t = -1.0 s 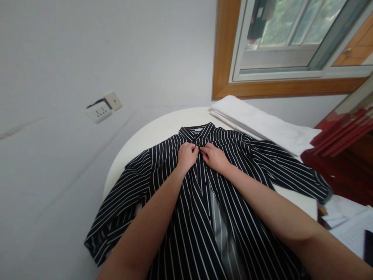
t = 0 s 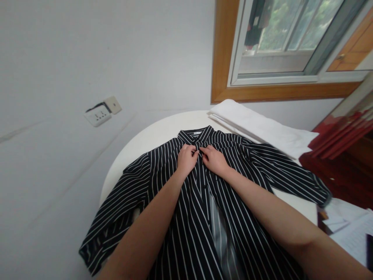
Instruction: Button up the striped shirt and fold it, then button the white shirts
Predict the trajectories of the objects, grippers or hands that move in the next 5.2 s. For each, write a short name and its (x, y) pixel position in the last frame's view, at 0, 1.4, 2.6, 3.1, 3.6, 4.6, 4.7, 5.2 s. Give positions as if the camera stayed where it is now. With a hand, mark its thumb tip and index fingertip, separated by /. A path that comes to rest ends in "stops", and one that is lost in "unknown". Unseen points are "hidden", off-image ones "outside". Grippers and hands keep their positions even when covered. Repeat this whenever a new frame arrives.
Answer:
left hand: (197, 151)/(197, 151) (195, 152)/(196, 146) (196, 158)/(199, 158) (200, 161)/(199, 160) (198, 160)/(197, 161) stops
right hand: (204, 155)/(200, 148) (209, 151)/(208, 144) (205, 156)/(206, 160) (206, 154)/(209, 161) (202, 161)/(207, 163) stops

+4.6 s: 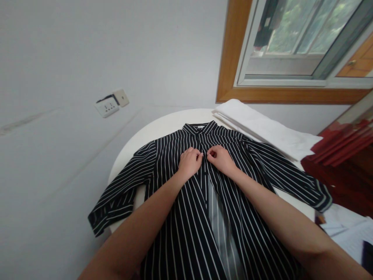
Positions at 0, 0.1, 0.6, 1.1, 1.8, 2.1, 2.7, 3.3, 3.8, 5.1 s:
right hand: (210, 155)/(208, 155) (209, 155)/(207, 156) (209, 156)/(208, 157) (206, 154)/(205, 155) (205, 154)/(203, 155) (204, 156)/(204, 155) (203, 158)/(201, 156) (204, 155)/(204, 156) stops

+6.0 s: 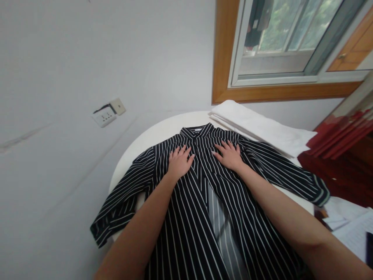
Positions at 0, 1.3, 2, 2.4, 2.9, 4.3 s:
black and white striped shirt: (205, 182) (205, 175) stops
left hand: (193, 155)/(190, 148) (199, 161)/(201, 162) (203, 164)/(201, 165) (202, 162)/(200, 166) stops
right hand: (214, 152)/(215, 145) (206, 167)/(206, 162) (210, 160)/(208, 160) (206, 163)/(206, 161) stops

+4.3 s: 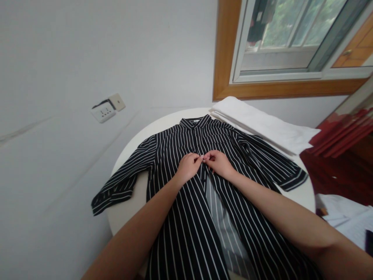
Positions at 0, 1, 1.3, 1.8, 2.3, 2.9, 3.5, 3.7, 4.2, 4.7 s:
black and white striped shirt: (205, 169) (204, 169) (204, 169) (205, 169) (204, 169) (203, 161) stops
left hand: (202, 156)/(201, 164) (198, 157)/(200, 164) (201, 156)/(200, 164) (197, 156)/(196, 155) (197, 158)/(192, 147) (193, 154)/(189, 144) (193, 152)/(195, 154) (198, 164)/(197, 167) (201, 170)/(196, 169) (202, 170)/(196, 170)
right hand: (205, 161)/(204, 160) (202, 157)/(205, 163) (203, 154)/(207, 163) (205, 151)/(206, 159) (211, 157)/(213, 146) (210, 150)/(211, 140) (210, 150)/(205, 149) (211, 166)/(207, 161) (218, 167)/(215, 162) (215, 167)/(213, 166)

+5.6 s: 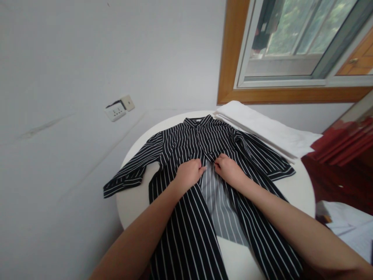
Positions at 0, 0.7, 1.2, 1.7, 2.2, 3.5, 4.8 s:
left hand: (205, 168)/(200, 170) (209, 161)/(207, 169) (208, 165)/(208, 170) (208, 167)/(207, 171) (207, 166)/(208, 170) (208, 162)/(208, 170) (206, 165)/(209, 169)

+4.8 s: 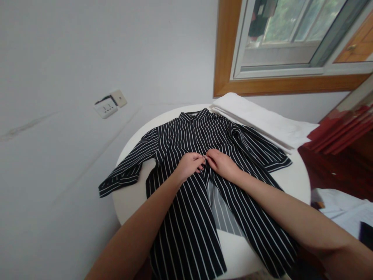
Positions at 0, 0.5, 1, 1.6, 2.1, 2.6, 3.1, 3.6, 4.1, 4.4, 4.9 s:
black and white striped shirt: (205, 159) (205, 159) (205, 159) (202, 152) (203, 151) (203, 151) (203, 152) (202, 152) (202, 152) (203, 153) (203, 155)
left hand: (203, 160)/(206, 163) (204, 161)/(205, 165) (198, 156)/(194, 156) (197, 158)/(194, 148) (195, 151)/(186, 154) (200, 163)/(194, 168) (182, 170)/(179, 164) (196, 165)/(194, 165) (198, 167)/(194, 166) (204, 161)/(200, 166) (207, 163)/(205, 170)
right hand: (207, 158)/(206, 161) (207, 155)/(209, 161) (215, 154)/(213, 155) (211, 153)/(210, 143) (215, 148)/(217, 149) (218, 156)/(222, 160) (218, 161)/(222, 161) (211, 161)/(216, 164) (216, 158)/(217, 161) (212, 157)/(213, 161) (212, 164)/(214, 167)

